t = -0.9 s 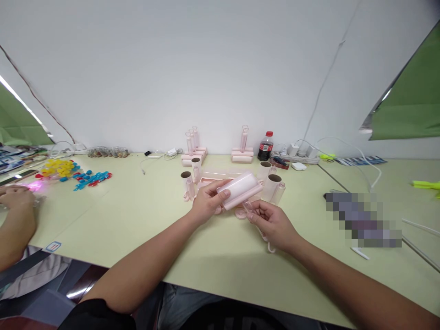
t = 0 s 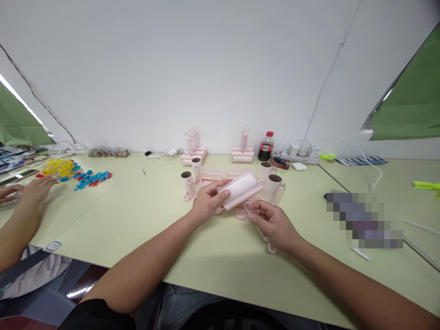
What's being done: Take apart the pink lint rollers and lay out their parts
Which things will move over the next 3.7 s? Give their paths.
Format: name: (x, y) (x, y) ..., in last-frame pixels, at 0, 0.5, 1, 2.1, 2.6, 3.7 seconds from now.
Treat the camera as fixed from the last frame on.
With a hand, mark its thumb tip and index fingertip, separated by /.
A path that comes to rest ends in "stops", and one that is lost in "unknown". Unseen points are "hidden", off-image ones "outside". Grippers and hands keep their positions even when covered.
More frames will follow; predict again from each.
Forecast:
pink lint roller: (243, 192) (242, 192) (251, 183) (292, 174) (308, 179) (251, 145)
left hand: (308, 190)/(309, 182) (308, 190)/(308, 182) (275, 168)/(276, 163) (310, 201)/(312, 202) (325, 201)/(322, 209) (323, 132)/(323, 135)
right hand: (322, 212)/(322, 213) (322, 211)/(322, 212) (329, 207)/(329, 207) (349, 199)/(352, 196) (349, 200)/(344, 193) (330, 211)/(326, 207)

